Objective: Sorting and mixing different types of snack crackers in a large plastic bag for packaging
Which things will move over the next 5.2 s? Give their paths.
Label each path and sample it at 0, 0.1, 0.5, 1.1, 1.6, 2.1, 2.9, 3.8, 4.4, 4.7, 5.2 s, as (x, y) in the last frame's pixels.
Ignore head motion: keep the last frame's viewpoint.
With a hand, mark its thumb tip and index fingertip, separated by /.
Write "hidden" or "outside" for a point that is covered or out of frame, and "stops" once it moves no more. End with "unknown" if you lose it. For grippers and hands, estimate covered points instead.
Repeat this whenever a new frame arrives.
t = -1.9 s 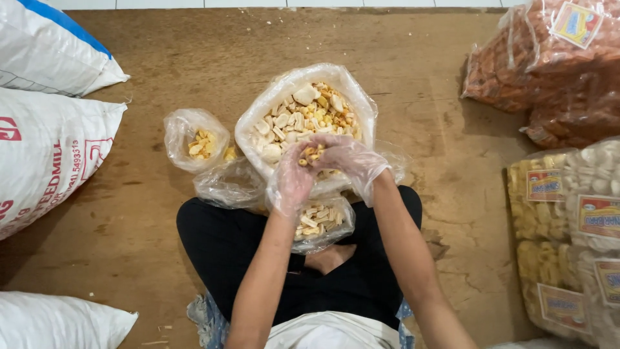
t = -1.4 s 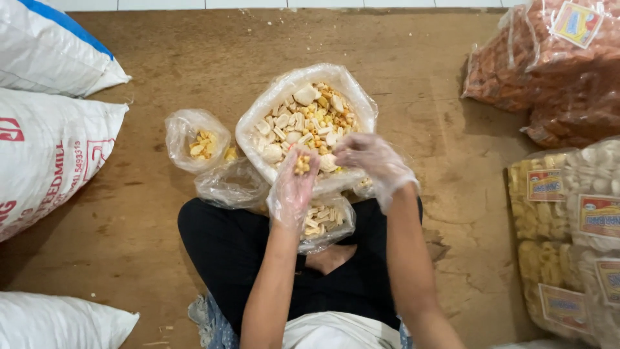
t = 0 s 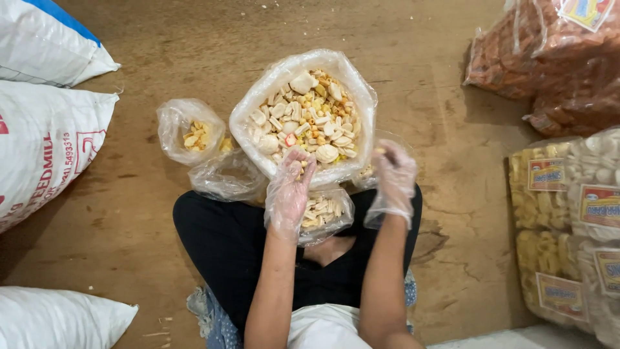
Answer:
handful of small yellow crackers: (298, 169) (301, 168) (309, 173) (314, 175) (298, 176) (297, 173) hidden hidden (298, 163) hidden hidden
left hand: (297, 165)/(295, 150) (298, 165)/(295, 150) (304, 167)/(300, 154) (306, 162)/(306, 152) (293, 165)/(297, 156) (288, 161)/(295, 156) (306, 147)/(305, 142) (300, 163)/(298, 156) (298, 168)/(296, 152) (310, 168)/(304, 156) (316, 171)/(306, 165)
right hand: (370, 154)/(375, 142) (387, 155)/(394, 144) (383, 152)/(389, 139) (308, 180)/(309, 172) (368, 153)/(372, 144) (376, 165)/(384, 146) (302, 175)/(305, 157) (307, 180)/(306, 171) (381, 167)/(389, 153) (347, 164)/(357, 142) (359, 158)/(362, 149)

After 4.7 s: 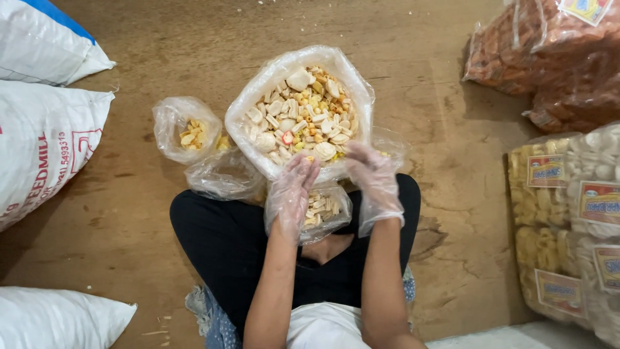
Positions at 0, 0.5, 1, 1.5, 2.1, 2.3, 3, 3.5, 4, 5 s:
handful of white stick crackers: hidden hidden hidden hidden hidden hidden hidden (298, 185) (297, 199) hidden
left hand: (306, 167)/(301, 155) (312, 170)/(302, 164) (309, 173)/(301, 159) (303, 164)/(295, 157) (304, 133)/(303, 140) (302, 133)/(302, 140) (308, 155)/(303, 144) (293, 175)/(301, 165) (302, 195)/(297, 190) (301, 218)/(299, 206)
right hand: (344, 163)/(354, 141) (356, 157)/(358, 147) (345, 146)/(344, 133) (318, 128)/(320, 121) (333, 124)/(330, 120) (335, 120)/(335, 119) (339, 139)/(341, 131) (303, 181)/(300, 169) (307, 196)/(302, 182) (318, 201)/(315, 186)

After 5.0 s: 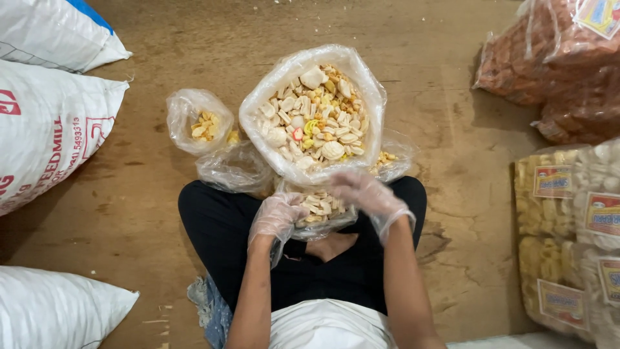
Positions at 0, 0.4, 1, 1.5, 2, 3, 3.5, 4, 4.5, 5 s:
round white cracker: (332, 150) (332, 150) (338, 141) (343, 132) (337, 163) (328, 213) stops
left hand: (307, 211)/(305, 200) (309, 213)/(298, 195) (328, 160)/(322, 149) (313, 161)/(298, 155) (309, 204)/(300, 192) (303, 207)/(292, 182) (301, 192)/(292, 185) (319, 145)/(319, 131) (309, 129)/(304, 128) (304, 122)/(301, 125)
right hand: (326, 195)/(323, 180) (337, 157)/(327, 129) (335, 141)/(331, 132) (343, 140)/(341, 125) (325, 206)/(323, 189) (332, 198)/(339, 187) (322, 208)/(328, 199) (317, 135)/(315, 129) (310, 132)/(317, 129) (318, 127)/(315, 122)

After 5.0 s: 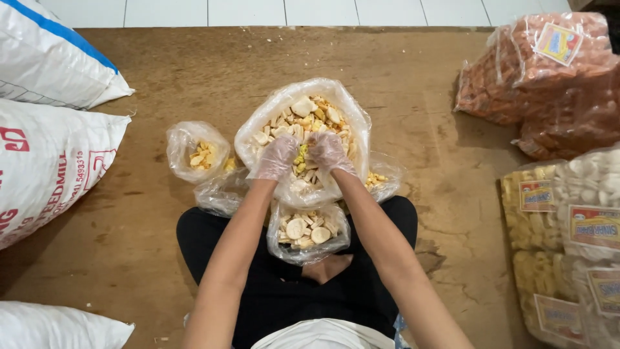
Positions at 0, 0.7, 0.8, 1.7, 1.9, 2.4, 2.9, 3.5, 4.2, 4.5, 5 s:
left hand: (293, 148)/(290, 152) (307, 151)/(305, 157) (307, 154)/(305, 159) (287, 157)/(287, 158) (286, 160)/(288, 162) (301, 158)/(297, 156) (309, 163)/(303, 158) (300, 163)/(292, 161) (311, 169)/(309, 168) (319, 174)/(319, 171) (299, 170)/(298, 160)
right hand: (305, 153)/(302, 149) (309, 155)/(311, 153) (310, 156)/(312, 155) (378, 148)/(375, 141) (387, 165)/(384, 156) (366, 161)/(366, 146) (314, 170)/(310, 158) (365, 170)/(366, 166) (351, 166)/(345, 153) (323, 183)/(318, 167) (366, 173)/(363, 161)

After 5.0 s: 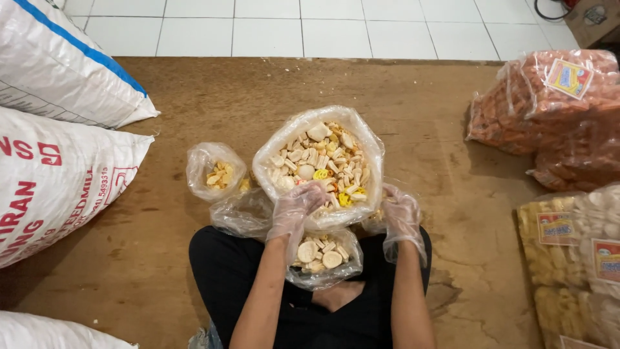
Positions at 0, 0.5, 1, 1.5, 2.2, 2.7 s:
left hand: (320, 195)/(318, 184) (335, 201)/(330, 192) (337, 203)/(329, 192) (326, 198)/(317, 184) (307, 198)/(308, 179) (317, 202)/(306, 162)
right hand: (384, 200)/(381, 189) (339, 210)/(335, 191) (333, 209)/(334, 197) (383, 190)/(388, 188) (397, 189)/(400, 177) (323, 176)/(340, 151)

